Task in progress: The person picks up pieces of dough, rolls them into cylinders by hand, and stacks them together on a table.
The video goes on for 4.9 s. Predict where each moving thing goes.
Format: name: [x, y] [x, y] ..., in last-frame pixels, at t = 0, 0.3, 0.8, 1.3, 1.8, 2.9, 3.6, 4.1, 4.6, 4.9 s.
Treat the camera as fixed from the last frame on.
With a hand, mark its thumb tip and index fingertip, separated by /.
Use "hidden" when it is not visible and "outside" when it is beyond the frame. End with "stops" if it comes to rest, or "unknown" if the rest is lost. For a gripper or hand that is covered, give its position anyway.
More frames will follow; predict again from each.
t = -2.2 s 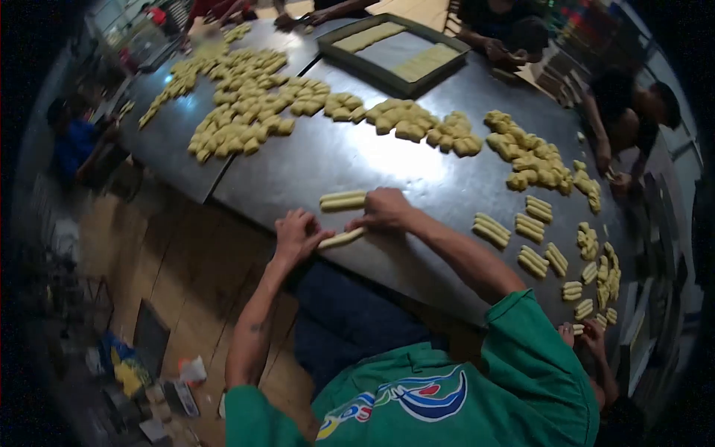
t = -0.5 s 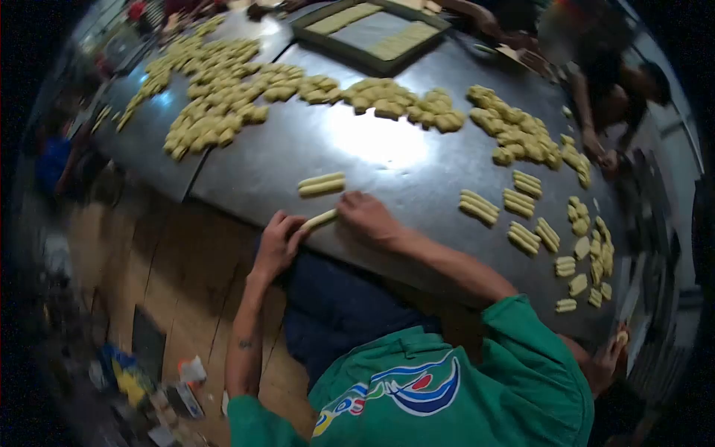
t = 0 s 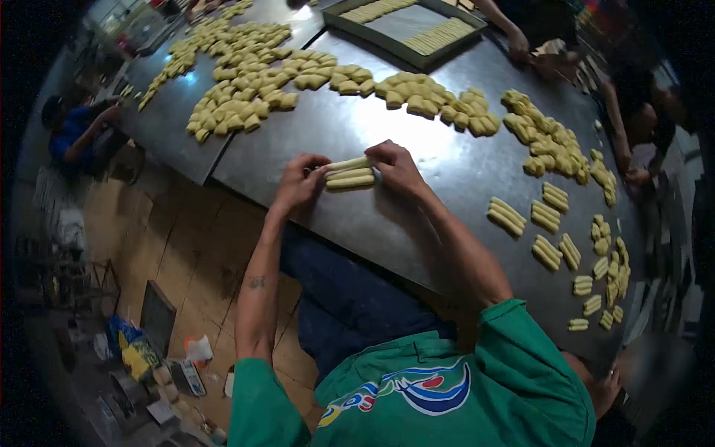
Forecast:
yellow dough roll: [347, 164] [348, 166] [341, 173] [382, 239] [562, 271] [542, 276] [542, 276] hidden hidden hidden
pair of yellow dough rolls: [350, 178] [350, 178] [344, 180] [386, 253] [560, 284] [537, 283] [537, 283] hidden hidden hidden
yellow dough roll: hidden hidden hidden hidden hidden [253, 118] [329, 232] [360, 221] [358, 210] [359, 209]
left hand: [324, 166]/[325, 160] [328, 171]/[330, 165] [339, 190]/[340, 169] [384, 267]/[384, 246] [420, 243]/[428, 240] [267, 114]/[261, 117] [326, 240]/[321, 224] [357, 212]/[358, 211] [348, 208]/[330, 207] [354, 209]/[331, 208]
right hand: [369, 163]/[364, 154] [372, 164]/[367, 158] [351, 186]/[354, 174] [400, 259]/[400, 240] [572, 270]/[571, 266] [340, 226]/[348, 186] [338, 234]/[333, 226] [357, 211]/[359, 217] [367, 202]/[380, 204] [358, 205]/[386, 200]

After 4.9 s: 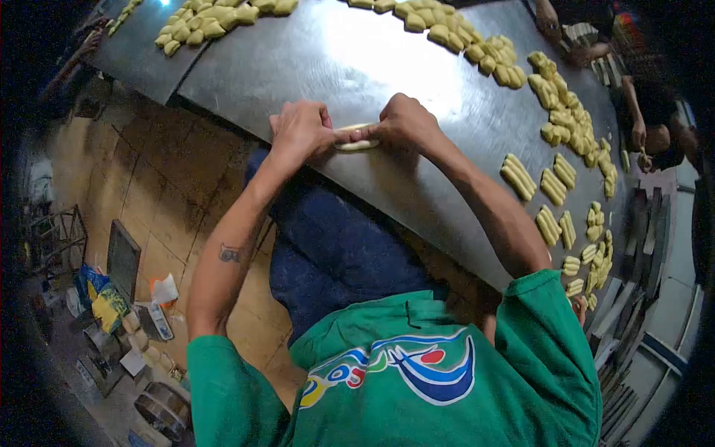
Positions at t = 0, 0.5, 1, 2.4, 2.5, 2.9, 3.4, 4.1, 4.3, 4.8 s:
yellow dough roll: [357, 137] [356, 137] [355, 133] [355, 133] [356, 134] [351, 128] [350, 127] [353, 123] [352, 110] [350, 113]
left hand: [353, 136]/[322, 132] [353, 134]/[327, 127] [343, 127]/[323, 125] [351, 125]/[324, 113] [345, 130]/[319, 122] [336, 120]/[313, 114] [336, 119]/[314, 113] [333, 131]/[331, 120] [329, 117]/[328, 105] [287, 6]/[273, 16]
right hand: [358, 132]/[390, 131] [359, 135]/[404, 125] [372, 129]/[410, 129] [355, 133]/[396, 115] [367, 127]/[407, 126] [366, 122]/[407, 111] [364, 119]/[407, 113] [387, 125]/[382, 116] [393, 111]/[387, 103] [384, 111]/[399, 89]

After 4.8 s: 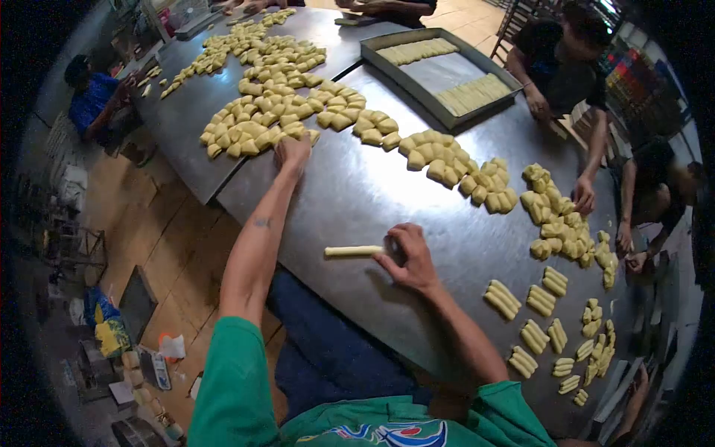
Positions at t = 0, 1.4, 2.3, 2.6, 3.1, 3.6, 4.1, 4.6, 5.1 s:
yellow dough roll: [304, 139] [356, 288] [357, 291] [357, 287] [357, 288] [358, 289] [358, 288] [355, 282] [356, 281]
left hand: [311, 135]/[300, 141] [340, 289]/[345, 286] [352, 289]/[329, 280] [349, 299]/[326, 285] [343, 281]/[323, 280] [348, 292]/[326, 282] [350, 290]/[325, 277] [340, 281]/[320, 271] [343, 278]/[323, 270]
right hand: [378, 255]/[392, 235] [350, 279]/[349, 269] [351, 296]/[381, 296] [360, 302]/[395, 294] [364, 285]/[400, 289] [361, 294]/[399, 290] [363, 294]/[401, 284] [357, 283]/[402, 273] [361, 279]/[398, 276]

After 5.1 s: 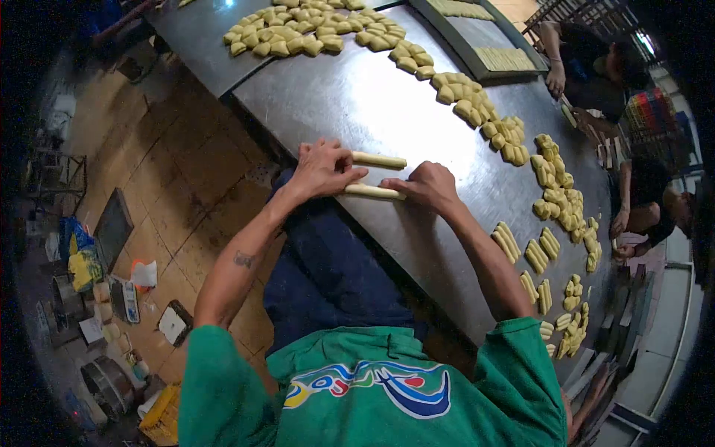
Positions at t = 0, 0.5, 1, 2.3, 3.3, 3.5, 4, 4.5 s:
yellow dough roll: [374, 192] [378, 190] [381, 149] stops
yellow dough roll: hidden hidden hidden hidden [389, 166] [378, 179] [385, 205] [370, 206]
left hand: [366, 184]/[343, 173] [355, 182]/[347, 173] [353, 146]/[355, 140] [374, 111]/[365, 99] [375, 171]/[379, 158] [372, 186]/[374, 172] [379, 195]/[381, 191] [364, 204]/[342, 193]
right hand: [384, 188]/[418, 194] [401, 186]/[417, 192] [415, 156]/[413, 148] [405, 156]/[409, 152] [402, 176]/[396, 156] [385, 185]/[381, 169] [388, 196]/[384, 192] [385, 205]/[389, 213]

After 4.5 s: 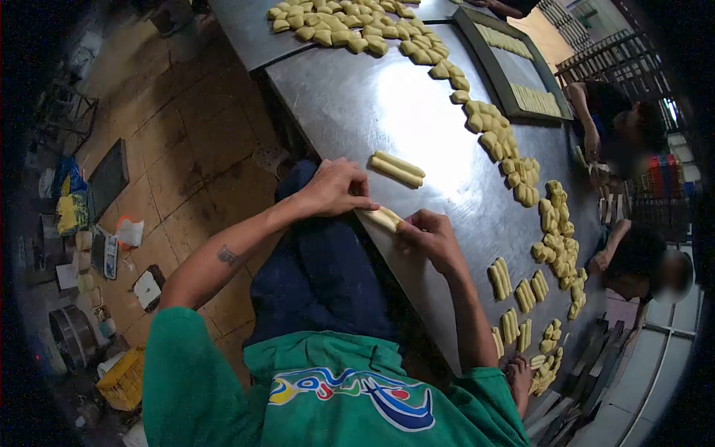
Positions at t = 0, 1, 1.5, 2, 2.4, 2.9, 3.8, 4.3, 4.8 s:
yellow dough roll: [383, 218] [380, 219] [381, 216] [387, 217] [388, 216] [391, 214] [394, 209] [397, 207] [417, 152]
left hand: [378, 215]/[358, 198] [376, 210]/[357, 196] [378, 216]/[357, 195] [381, 209]/[359, 193] [380, 211]/[358, 189] [375, 208]/[355, 190] [379, 193]/[359, 178] [368, 205]/[370, 194] [387, 141]/[391, 137]
right hand: [399, 220]/[399, 228] [385, 214]/[412, 228] [384, 222]/[415, 230] [387, 222]/[422, 233] [388, 218]/[423, 214] [394, 223]/[426, 222] [402, 207]/[426, 216] [413, 221]/[416, 208] [435, 164]/[434, 157]

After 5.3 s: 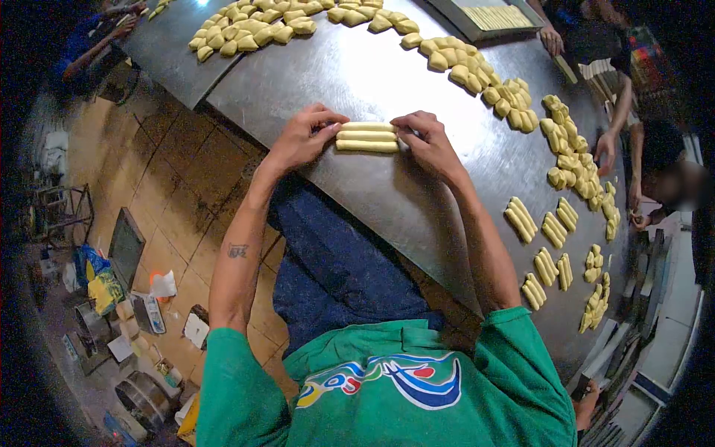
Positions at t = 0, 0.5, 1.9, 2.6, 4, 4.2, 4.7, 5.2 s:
yellow dough roll: [366, 146] [365, 146] [530, 190] stops
yellow dough roll: [366, 136] [364, 136] [534, 186] stops
yellow dough roll: [366, 127] [365, 127] [538, 183] stops
yellow dough piece: hidden hidden hidden [416, 127] [378, 192] [370, 190] [360, 182] [363, 179]
left hand: [340, 130]/[345, 121] [358, 153]/[356, 121] [376, 156]/[376, 154] [419, 131]/[410, 120] [377, 205]/[378, 188] [371, 178]/[369, 177] [344, 179]/[328, 175] [356, 184]/[330, 170]
right hand: [400, 132]/[395, 125] [374, 151]/[375, 122] [548, 192]/[546, 193] [439, 155]/[435, 155] [390, 187]/[391, 185] [373, 180]/[377, 189] [373, 179]/[390, 190] [368, 190]/[410, 186]

